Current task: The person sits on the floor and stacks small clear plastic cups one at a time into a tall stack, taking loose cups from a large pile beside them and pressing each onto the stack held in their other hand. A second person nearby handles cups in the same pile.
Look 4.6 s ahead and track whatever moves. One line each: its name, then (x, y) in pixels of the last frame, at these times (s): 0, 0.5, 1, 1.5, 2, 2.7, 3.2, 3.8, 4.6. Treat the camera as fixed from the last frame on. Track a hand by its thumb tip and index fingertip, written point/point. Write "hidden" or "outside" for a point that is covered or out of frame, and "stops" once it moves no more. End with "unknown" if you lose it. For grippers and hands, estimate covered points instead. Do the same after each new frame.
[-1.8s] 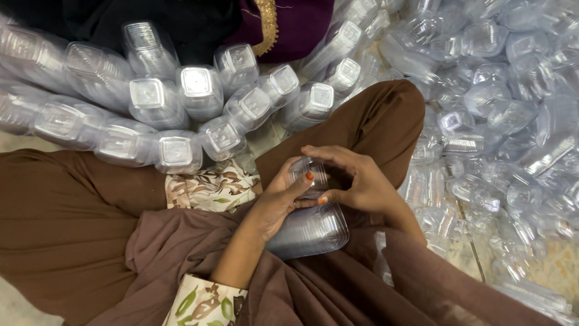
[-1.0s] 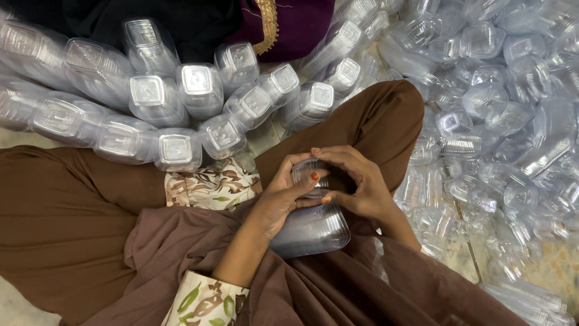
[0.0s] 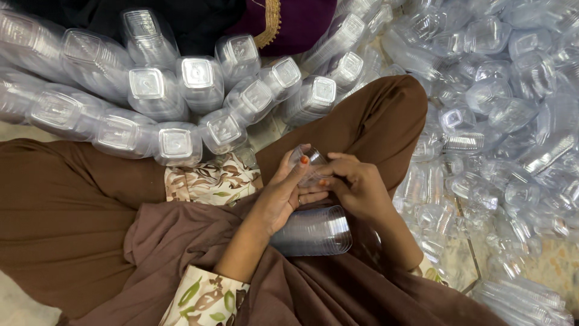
tall stack of clear plastic cups: (311, 232) (311, 232) (307, 227) (301, 228) (298, 227) (304, 222) (311, 218) (286, 218) outside
small clear plastic cup: (312, 167) (339, 169) (332, 224) (327, 221) hidden hidden hidden hidden hidden
small clear plastic cup: (308, 169) (310, 174) (307, 168) (315, 177) (316, 175) (308, 170) (453, 128) hidden hidden
left hand: (299, 160)/(309, 149) (309, 167)/(318, 153) (293, 156)/(309, 148) (313, 169)/(320, 154) (320, 170)/(322, 152) (287, 151)/(307, 145) (333, 240)/(325, 187) (276, 254)/(254, 216) (269, 310)/(235, 268)
right hand: (323, 181)/(316, 173) (359, 164)/(361, 159) (336, 243)/(339, 234) (320, 269)/(325, 226) (307, 237)/(324, 221) (307, 183)/(303, 169) (448, 135)/(451, 133) (287, 213)/(289, 185) outside

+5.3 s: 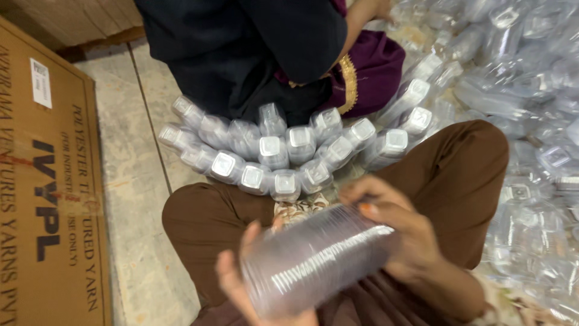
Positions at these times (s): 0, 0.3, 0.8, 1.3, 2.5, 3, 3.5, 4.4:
tall stack of clear plastic cups: (317, 258) (163, 253) (153, 174) (168, 168) hidden (171, 165) stops
stack of clear plastic cups: hidden hidden hidden hidden (505, 93) (501, 94) (571, 113) (386, 196)
left hand: (296, 262)/(253, 226) (222, 247)/(167, 233) (178, 179)/(129, 157) (196, 180)/(181, 161) unknown
right hand: (368, 209)/(351, 197) (321, 245)/(309, 205) (368, 200)/(375, 168) (374, 192)/(388, 159) (484, 156)/(510, 143) (494, 95)/(526, 90) (556, 127)/(568, 123) (404, 214)/(395, 157)

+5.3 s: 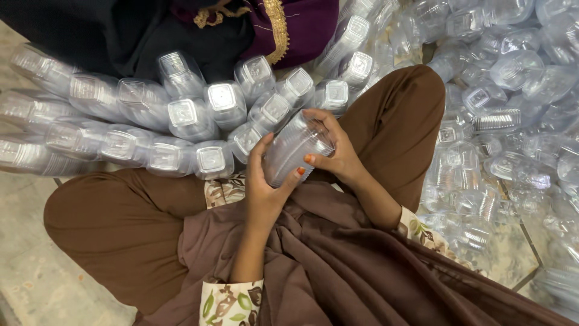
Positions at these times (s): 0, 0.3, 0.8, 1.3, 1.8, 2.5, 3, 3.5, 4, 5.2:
left hand: (301, 168)/(270, 135) (300, 172)/(272, 138) (298, 169)/(272, 137) (295, 169)/(269, 139) (290, 161)/(266, 137) (294, 176)/(266, 156) (293, 184)/(263, 162) (297, 176)/(259, 142) (298, 176)/(263, 143) (300, 186)/(263, 147)
right hand: (306, 159)/(305, 112) (315, 152)/(312, 110) (320, 146)/(313, 107) (315, 144)/(309, 105) (329, 144)/(319, 99) (305, 174)/(295, 141) (306, 177)/(290, 142) (311, 173)/(295, 141) (312, 177)/(294, 140) (314, 171)/(298, 142)

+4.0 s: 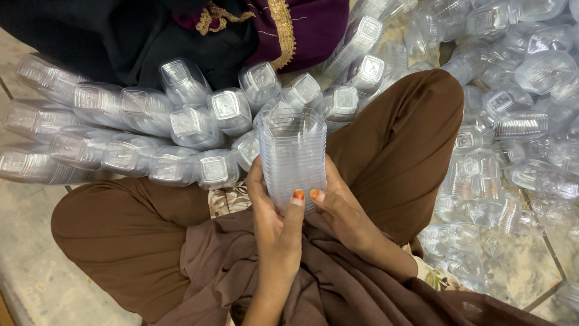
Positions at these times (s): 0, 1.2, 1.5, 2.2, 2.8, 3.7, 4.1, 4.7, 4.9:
right hand: (316, 193)/(299, 150) (318, 185)/(304, 151) (319, 186)/(304, 148) (315, 185)/(304, 143) (314, 186)/(300, 145) (319, 178)/(303, 147) (320, 178)/(302, 148) (314, 187)/(299, 149) (312, 187)/(296, 154)

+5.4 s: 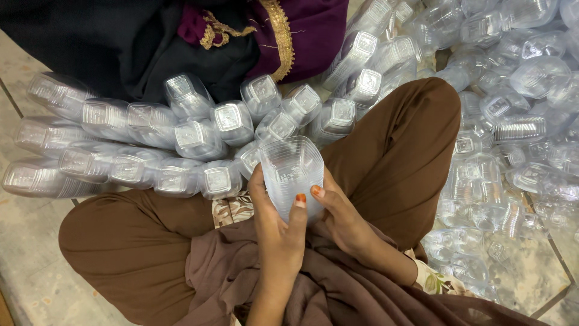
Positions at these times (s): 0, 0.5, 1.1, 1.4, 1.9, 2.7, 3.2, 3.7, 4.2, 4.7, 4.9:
stack of clear plastic cups: (293, 179) (298, 180) (298, 179) (297, 179) (295, 178) (295, 184) (307, 186) (341, 199) (352, 204) (333, 199) (334, 202)
small clear plastic cup: hidden hidden hidden hidden hidden hidden hidden (505, 110) (497, 104) (430, 126) (370, 166)
left hand: (300, 198)/(268, 160) (306, 201)/(271, 162) (305, 193)/(274, 162) (304, 191)/(273, 162) (300, 189)/(274, 161) (297, 192)/(267, 169) (306, 201)/(284, 169) (344, 210)/(334, 166) (359, 218)/(349, 172) (331, 202)/(332, 164) (336, 197)/(331, 163)
right hand: (319, 187)/(301, 159) (323, 186)/(301, 163) (320, 188)/(300, 158) (318, 188)/(301, 159) (315, 186)/(299, 163) (310, 183)/(301, 154) (326, 203)/(326, 161) (481, 115)/(507, 107) (482, 96)/(494, 99) (443, 157)/(449, 144) (396, 187)/(393, 181)

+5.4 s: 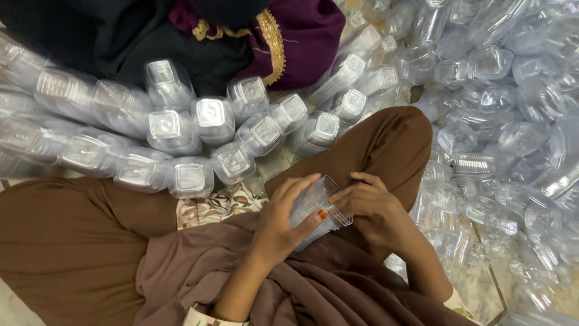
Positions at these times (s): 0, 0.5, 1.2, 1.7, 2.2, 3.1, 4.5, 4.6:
stack of clear plastic cups: (312, 216) (308, 217) (293, 250) (292, 252) (295, 251) (290, 252) stops
small clear plastic cup: (330, 204) (319, 199) (327, 210) (309, 215) (301, 221) (293, 223) hidden hidden
left hand: (324, 215)/(316, 175) (318, 213)/(309, 178) (299, 250)/(287, 206) (300, 236)/(287, 201) (298, 229)/(294, 206) (292, 229)/(290, 201) (293, 245)/(279, 214) (293, 244)/(280, 215)
right hand: (350, 217)/(344, 217) (329, 221)/(327, 211) (348, 219)/(338, 218) (333, 233)/(324, 226) (318, 242)/(312, 238) (300, 235)/(300, 234) (426, 165)/(435, 159) (425, 174)/(445, 162)

